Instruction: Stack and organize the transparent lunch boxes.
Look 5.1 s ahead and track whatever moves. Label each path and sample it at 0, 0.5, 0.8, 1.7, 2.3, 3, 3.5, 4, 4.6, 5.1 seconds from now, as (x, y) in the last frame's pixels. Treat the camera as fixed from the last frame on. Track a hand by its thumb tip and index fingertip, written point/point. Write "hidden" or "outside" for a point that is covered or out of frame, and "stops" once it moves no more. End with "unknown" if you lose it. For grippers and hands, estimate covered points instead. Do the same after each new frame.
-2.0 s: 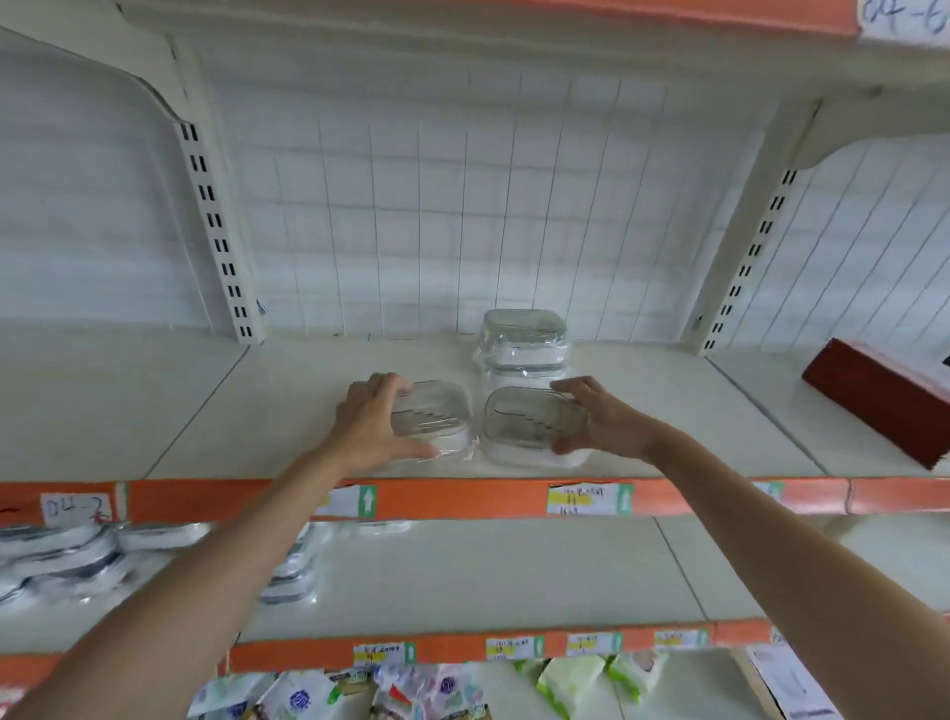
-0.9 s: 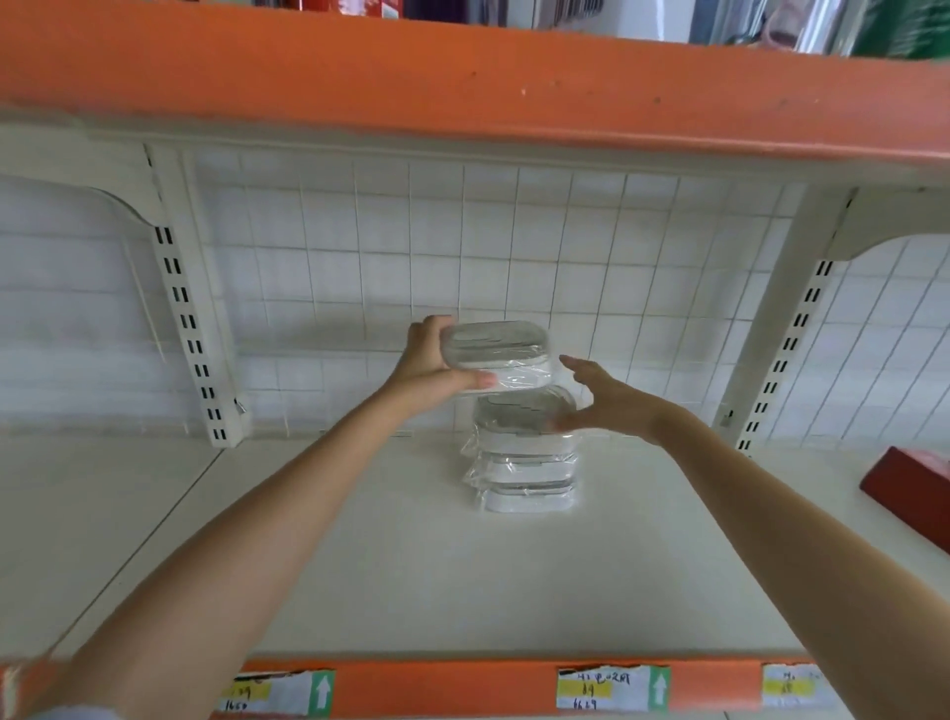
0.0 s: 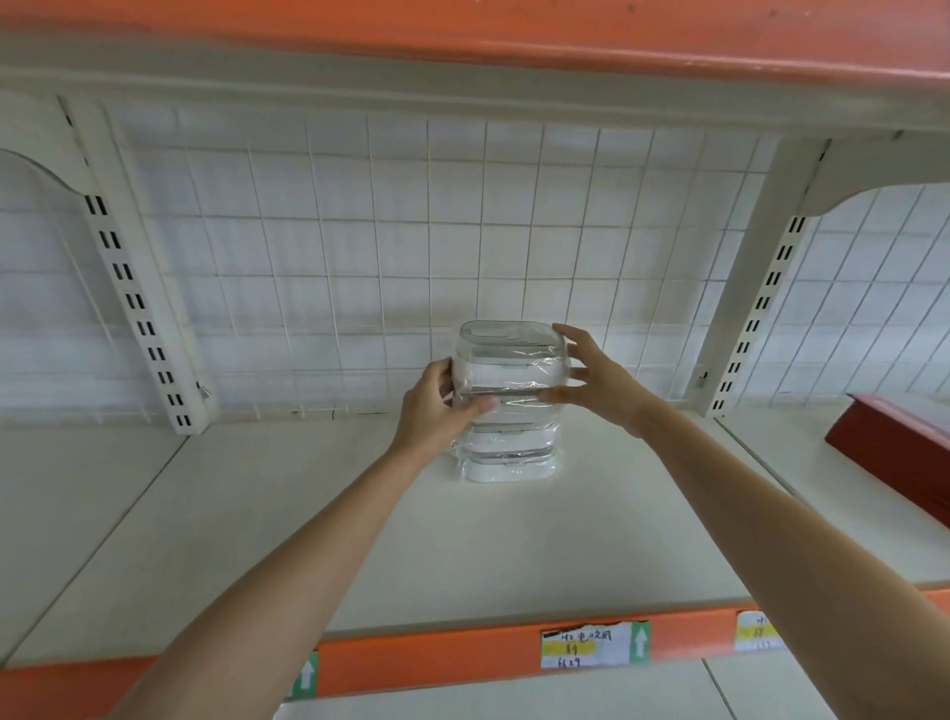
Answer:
transparent lunch box: hidden hidden hidden hidden hidden hidden (315, 612) (338, 548) (452, 637) (440, 660)
transparent lunch box: hidden hidden hidden hidden hidden (348, 576) (348, 576) (348, 576) (354, 571) (376, 657)
left hand: (494, 398)/(462, 364) (490, 404)/(454, 361) (492, 434)/(473, 410) (464, 480)/(457, 459) (385, 570)/(394, 559) outside outside/(306, 691) (331, 650)/(332, 615) (342, 615)/(353, 536) (371, 708)/(361, 625)
right hand: (536, 400)/(548, 330) (537, 405)/(567, 327) (529, 435)/(544, 411) (538, 456)/(555, 438) (542, 535)/(531, 515) outside outside/(389, 660) (338, 580)/(379, 514) (439, 665)/(486, 617) (424, 690)/(469, 626)

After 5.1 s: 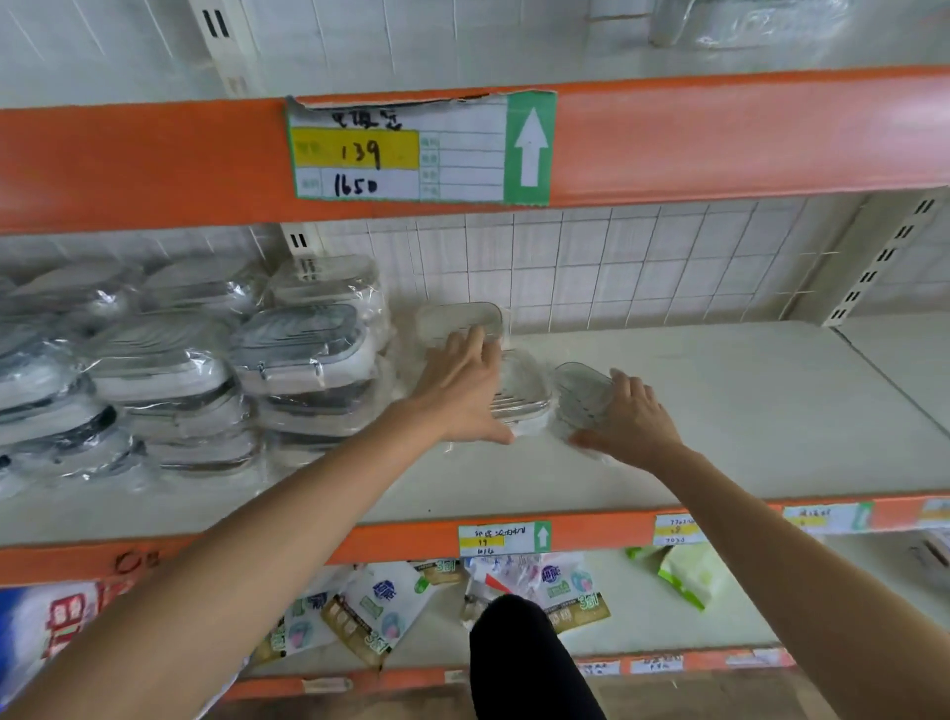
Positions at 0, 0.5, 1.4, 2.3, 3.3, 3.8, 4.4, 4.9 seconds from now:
transparent lunch box: (586, 401) (645, 482) outside (881, 51) (869, 46) (893, 28) (886, 23) (886, 23)
transparent lunch box: (508, 393) (522, 504) (570, 24) outside outside outside outside outside
left hand: (514, 436)/(488, 354) (535, 593)/(509, 438) (655, 21)/outside outside (814, 36)/outside outside (739, 35)/outside (478, 478)/(471, 403)
right hand: (565, 436)/(612, 376) (621, 540)/(694, 454) (945, 61)/outside (942, 45)/outside outside outside outside (779, 473)/(736, 399)

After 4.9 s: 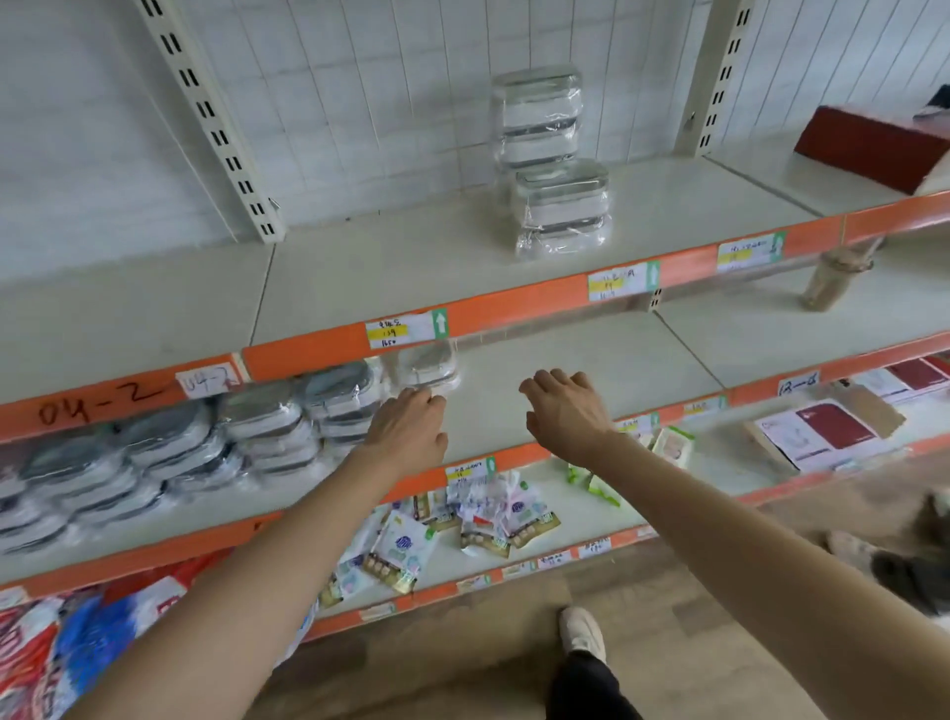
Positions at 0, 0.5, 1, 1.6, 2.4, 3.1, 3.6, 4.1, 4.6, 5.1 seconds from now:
transparent lunch box: (425, 364) (425, 364) (424, 365) (458, 402) (549, 424) (535, 388) (587, 247) (552, 162) (559, 171) (563, 171)
transparent lunch box: (433, 386) (433, 386) (433, 386) (465, 428) (482, 428) (462, 416) (486, 265) (453, 168) (553, 108) (560, 118)
left hand: (443, 426)/(437, 403) (447, 444)/(438, 419) (440, 412)/(417, 388) (459, 435)/(425, 386) (480, 451)/(471, 406) (466, 458)/(437, 396) (501, 294)/(455, 253) (471, 189)/(424, 156) (567, 128)/(532, 81) (534, 157)/(476, 137)
right hand: (531, 406)/(523, 385) (498, 430)/(496, 394) (433, 381)/(443, 341) (457, 422)/(465, 379) (534, 450)/(572, 422) (517, 424)/(561, 382) (574, 287)/(613, 218) (555, 185)/(542, 143) (580, 150)/(575, 84) (589, 126)/(601, 91)

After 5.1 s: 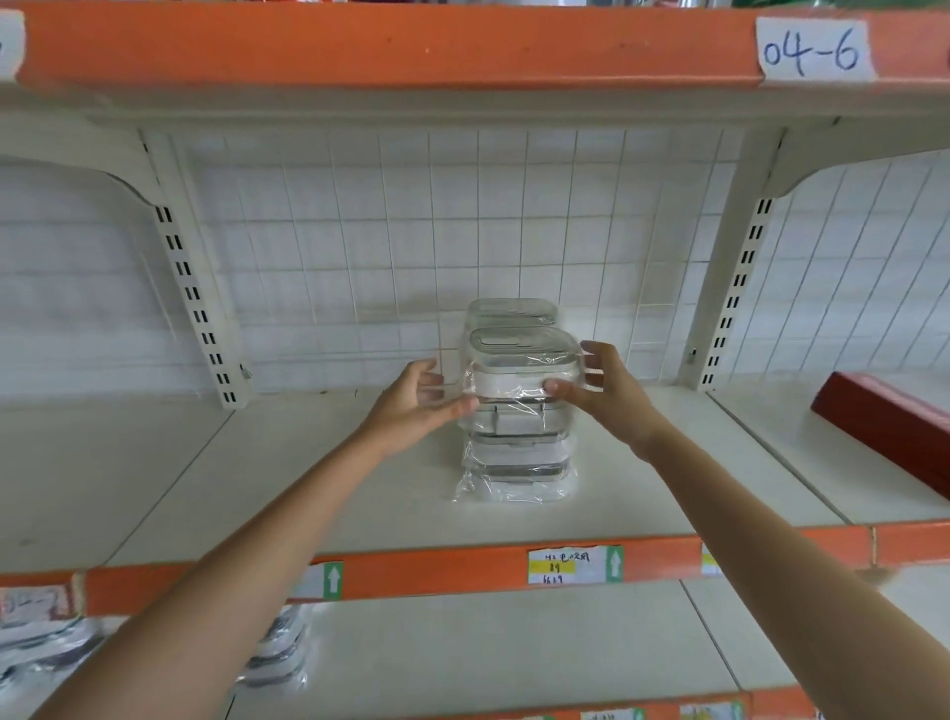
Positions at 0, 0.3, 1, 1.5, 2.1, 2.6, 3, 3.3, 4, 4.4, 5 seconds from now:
transparent lunch box: (518, 416) (523, 415) (525, 416) (527, 418) (531, 395) (414, 458) (408, 473) (417, 462) (359, 477) (454, 351) (527, 363)
transparent lunch box: (521, 362) (527, 359) (526, 361) (538, 369) (644, 431) (619, 448) (623, 448) (643, 437) (525, 405) (536, 417) (536, 417)
left hand: (481, 403)/(437, 360) (495, 400)/(494, 371) (503, 408)/(493, 382) (515, 413)/(478, 367) (559, 436)/(534, 356) (425, 503)/(404, 426) (378, 485)/(400, 431) (455, 439)/(399, 428) (395, 482)/(350, 438) (456, 367)/(408, 303) (513, 403)/(472, 345)
right hand: (545, 382)/(573, 339) (545, 403)/(570, 347) (553, 415)/(573, 372) (549, 391)/(561, 336) (629, 453)/(673, 426) (594, 467)/(632, 425) (593, 467)/(631, 423) (602, 426)/(657, 408) (515, 420)/(506, 364) (553, 354)/(558, 307) (573, 369)/(564, 329)

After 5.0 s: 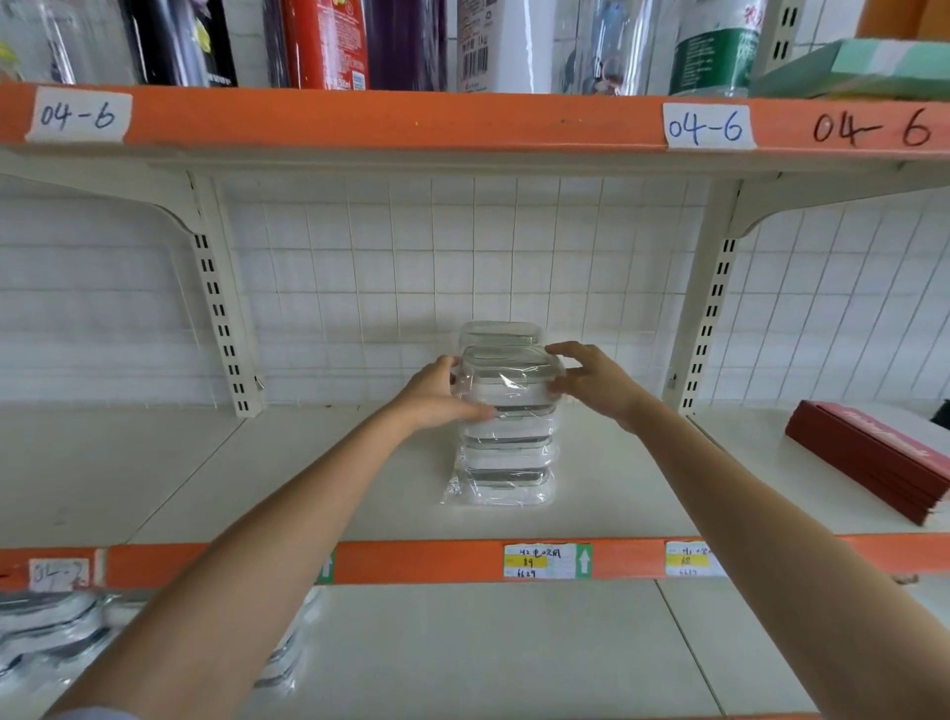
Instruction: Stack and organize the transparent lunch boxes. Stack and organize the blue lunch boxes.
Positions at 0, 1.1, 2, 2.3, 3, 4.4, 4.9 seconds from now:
blue lunch box: hidden hidden hidden hidden (161, 618) (299, 636) (326, 659)
blue lunch box: hidden hidden hidden hidden (153, 670) (253, 624) (256, 656)
left hand: (495, 410)/(462, 360) (478, 442)/(462, 443) (397, 466)/(392, 440) (260, 588)/(267, 568) outside/(118, 689) (232, 656)/(266, 582) (251, 703)/(277, 612)
right hand: (550, 382)/(544, 347) (525, 448)/(544, 436) (504, 435)/(505, 396) (358, 566)/(356, 528) outside/(233, 652) (294, 676)/(345, 619) (316, 697)/(376, 649)

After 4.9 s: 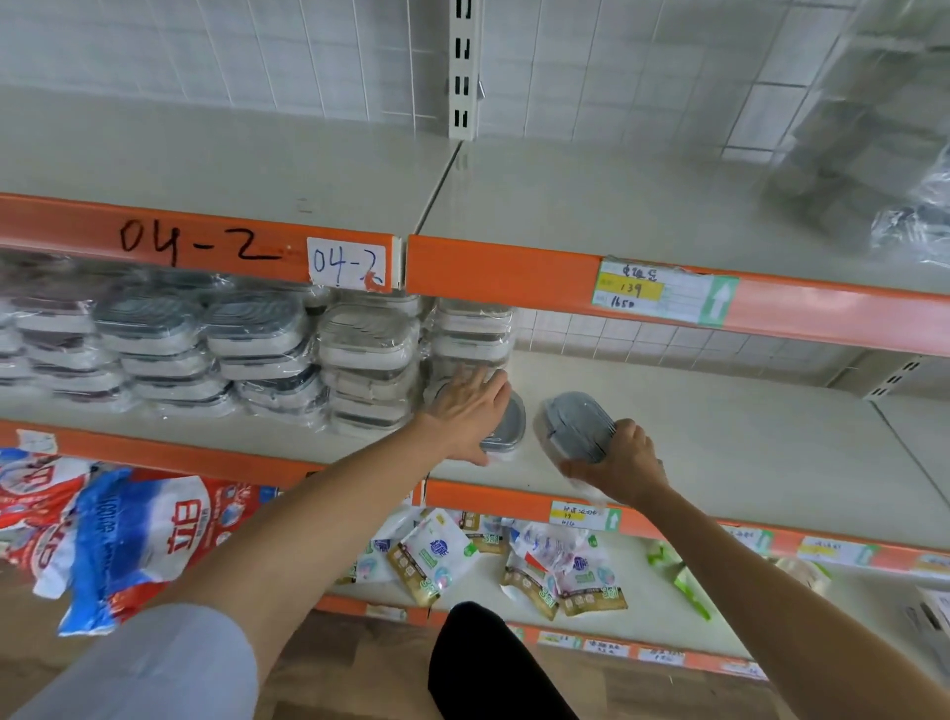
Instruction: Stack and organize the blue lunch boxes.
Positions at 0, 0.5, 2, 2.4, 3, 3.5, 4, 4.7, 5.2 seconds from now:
blue lunch box: (579, 430) (609, 436) (639, 170) (583, 179) (624, 179) (681, 158) (709, 143) (744, 119) (781, 95)
blue lunch box: (487, 417) (469, 471) (510, 159) (600, 78) (648, 119) (690, 106) (713, 96) stops
left hand: (490, 459)/(505, 379) (473, 549)/(485, 394) (512, 191)/(500, 117) (606, 102)/(566, 43) (613, 185)/(580, 82) (665, 158)/(626, 135) (678, 152)/(652, 130) (600, 164)/(584, 150) (531, 229)/(518, 228)
right hand: (558, 465)/(611, 432) (584, 510)/(650, 426) (683, 158)/(644, 146) (681, 116)/(666, 90) (657, 144)/(684, 101) (723, 111)/(699, 82) (785, 88)/(725, 89) (715, 126)/(689, 104) (669, 218)/(635, 203)

